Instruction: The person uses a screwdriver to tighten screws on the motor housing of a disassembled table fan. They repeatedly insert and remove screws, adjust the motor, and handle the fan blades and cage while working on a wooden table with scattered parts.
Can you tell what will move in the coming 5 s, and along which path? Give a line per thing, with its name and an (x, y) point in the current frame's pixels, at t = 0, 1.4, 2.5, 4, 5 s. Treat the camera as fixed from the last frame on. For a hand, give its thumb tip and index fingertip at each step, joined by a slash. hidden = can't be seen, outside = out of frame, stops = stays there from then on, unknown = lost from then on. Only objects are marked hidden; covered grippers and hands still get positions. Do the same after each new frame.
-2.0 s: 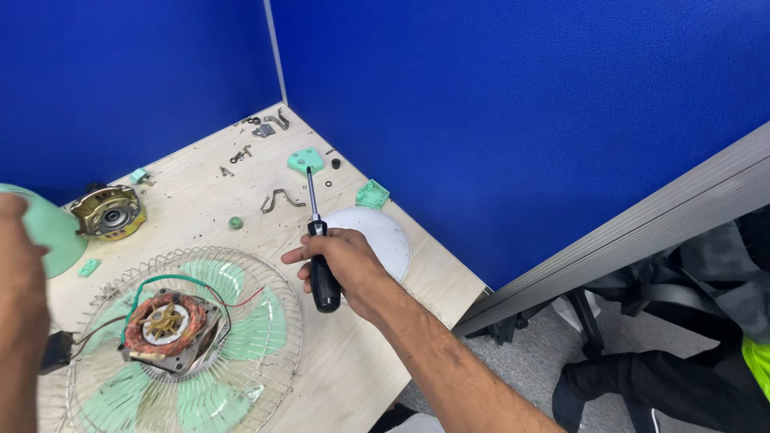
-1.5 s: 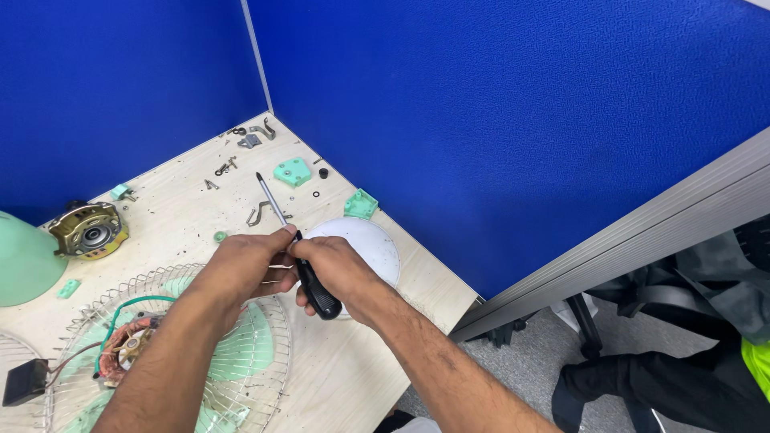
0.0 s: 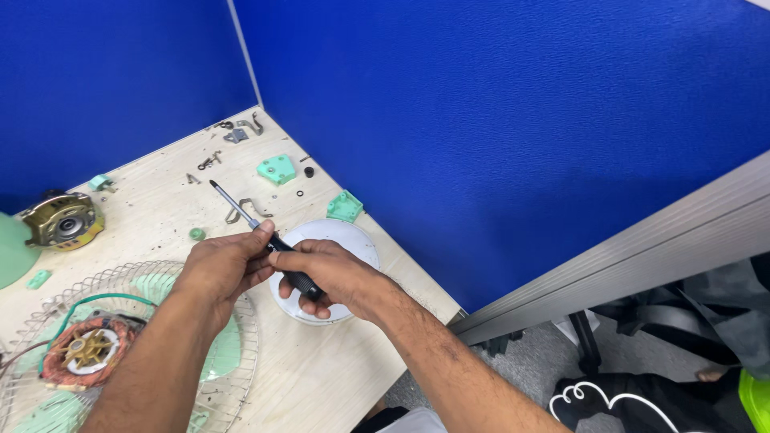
black-handled screwdriver: (269, 242) (225, 207) (255, 218) (176, 257) (107, 306)
small metal screw: (192, 179) (192, 179) (195, 182) (85, 350) (143, 365)
left hand: (266, 227)/(274, 242) (193, 225)/(203, 230) (158, 223)/(182, 227) (68, 378)/(66, 369) (128, 392)/(116, 382)
right hand: (277, 255)/(283, 272) (241, 219)/(240, 232) (291, 237)/(286, 249) (196, 215)/(208, 241) (84, 274)/(126, 288)

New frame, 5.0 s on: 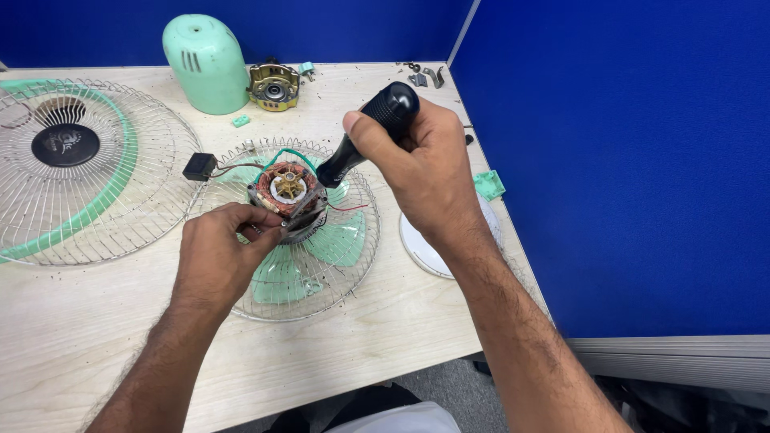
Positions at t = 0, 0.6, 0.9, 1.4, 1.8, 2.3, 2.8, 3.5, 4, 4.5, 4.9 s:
black-handled screwdriver: (349, 154) (331, 158) (326, 155) (323, 165) (320, 163) (312, 166) (313, 167) (304, 168) (300, 159) (273, 164) (287, 172)
left hand: (279, 235)/(272, 224) (276, 237)/(270, 222) (275, 238)/(268, 224) (278, 236)/(272, 223) (276, 236)/(270, 224) (283, 241)/(233, 179) (284, 243)/(245, 179) stops
right hand: (354, 120)/(364, 148) (328, 121)/(345, 146) (329, 118)/(344, 145) (323, 129)/(340, 155) (318, 130)/(338, 154) (309, 133)/(329, 156) (310, 132)/(331, 158) (298, 155)/(302, 141) (291, 137)/(293, 100) (259, 141)/(233, 95) (253, 150)/(300, 125)

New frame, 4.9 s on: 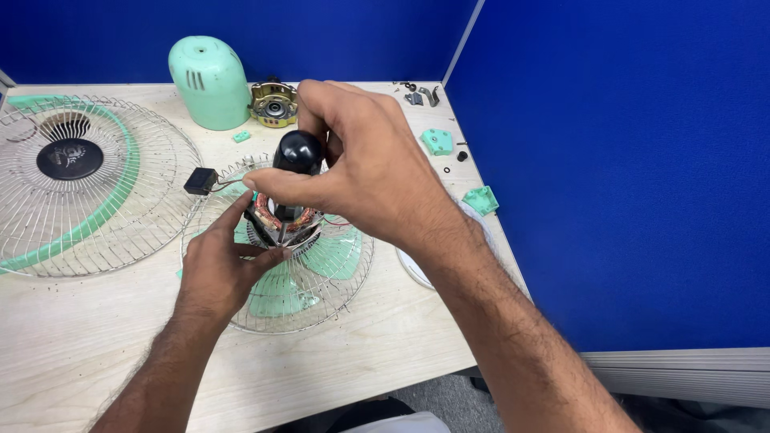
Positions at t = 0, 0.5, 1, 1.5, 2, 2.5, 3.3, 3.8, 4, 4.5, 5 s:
black-handled screwdriver: (290, 194) (281, 191) (281, 196) (282, 193) (273, 186) (275, 190) (278, 188) (272, 190) (283, 187) (289, 184) (276, 184)
right hand: (258, 172)/(304, 149) (269, 163)/(253, 137) (239, 171)/(250, 121) (260, 167)/(280, 122) (265, 154)/(250, 107) (262, 159)/(238, 115) (272, 159)/(265, 112) (270, 174)/(227, 130) (272, 167)/(277, 129) (268, 160)/(292, 134) (277, 162)/(264, 130)

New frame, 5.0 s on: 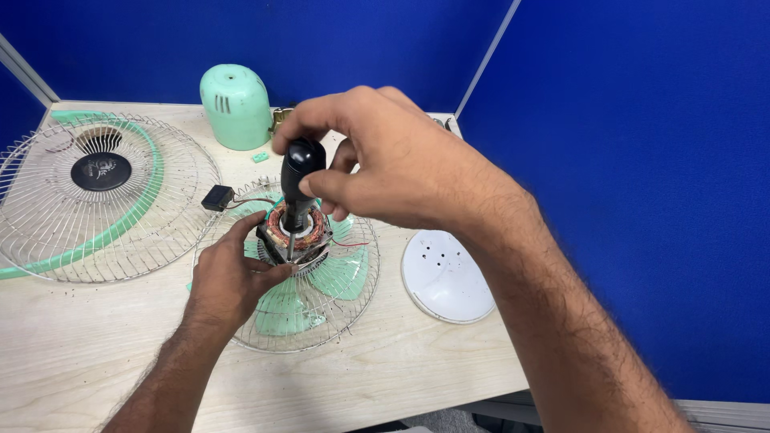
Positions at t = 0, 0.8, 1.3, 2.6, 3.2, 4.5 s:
right hand: (299, 184)/(290, 154) (280, 175)/(317, 157) (277, 185)/(255, 147) (305, 177)/(294, 144) (295, 185)/(272, 146) (298, 157)/(274, 134)

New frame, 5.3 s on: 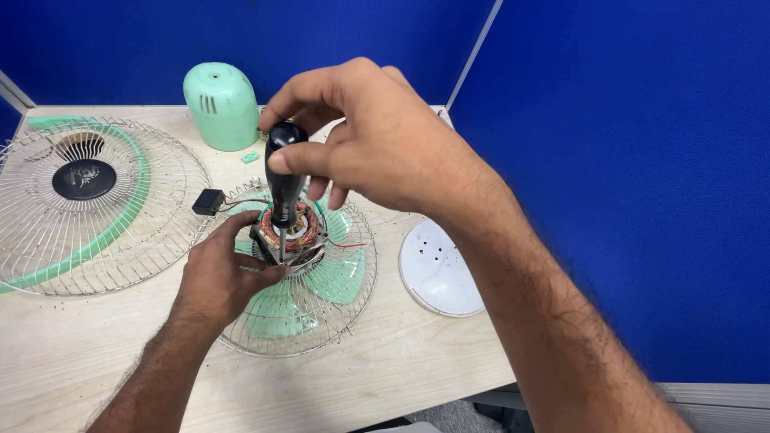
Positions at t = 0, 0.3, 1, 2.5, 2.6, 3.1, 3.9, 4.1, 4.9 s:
right hand: (286, 159)/(278, 133) (259, 155)/(267, 139) (266, 171)/(258, 148) (287, 170)/(283, 137) (277, 168)/(298, 139) (294, 168)/(282, 135) (283, 168)/(297, 141) (293, 179)/(258, 145) (288, 161)/(331, 154)

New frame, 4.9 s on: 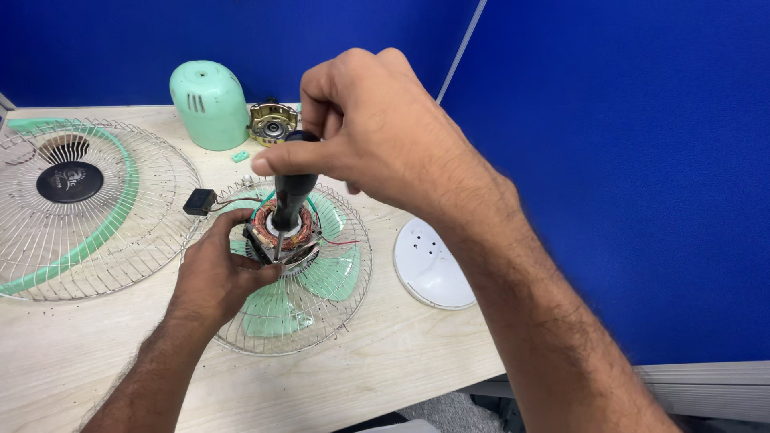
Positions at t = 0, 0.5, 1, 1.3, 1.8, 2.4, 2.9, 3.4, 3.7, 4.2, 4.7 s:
black-handled screwdriver: (290, 200) (281, 209) (283, 202) (288, 196) (272, 194) (266, 193) (264, 192) (269, 193) (258, 195) stops
left hand: (279, 273)/(249, 217) (279, 271)/(249, 219) (277, 271)/(247, 201) (287, 220)/(282, 166) (271, 192)/(281, 160) (265, 188)/(275, 166) (279, 201)/(282, 160) (280, 207)/(280, 153) (259, 194)/(267, 170) (263, 202)/(271, 167) (279, 200)/(274, 164)
right hand: (280, 157)/(323, 150) (274, 176)/(262, 160) (249, 163)/(285, 137) (227, 153)/(297, 138) (256, 161)/(252, 128) (236, 155)/(222, 116) (222, 138)/(272, 123) (234, 143)/(295, 130) (218, 167)/(204, 131) (193, 165)/(240, 125) (211, 153)/(273, 127)

